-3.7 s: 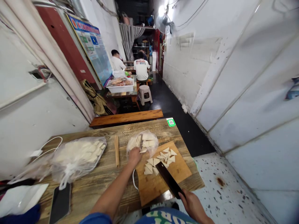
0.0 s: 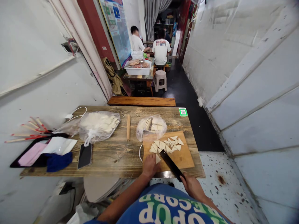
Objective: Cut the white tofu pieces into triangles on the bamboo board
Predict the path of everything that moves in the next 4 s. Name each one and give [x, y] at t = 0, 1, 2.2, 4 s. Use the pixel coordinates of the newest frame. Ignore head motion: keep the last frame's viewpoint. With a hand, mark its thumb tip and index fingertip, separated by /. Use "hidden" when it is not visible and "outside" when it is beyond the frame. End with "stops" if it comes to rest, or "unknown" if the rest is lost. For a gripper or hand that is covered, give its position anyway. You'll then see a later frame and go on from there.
dark cleaver: [172, 165] [168, 163] [161, 167] hidden
left hand: [159, 163]/[156, 158] [151, 164]/[153, 161] [150, 163]/[152, 159] [150, 162]/[152, 158]
right hand: [183, 177]/[182, 180] [179, 173]/[179, 175] [169, 181]/[169, 183] unknown

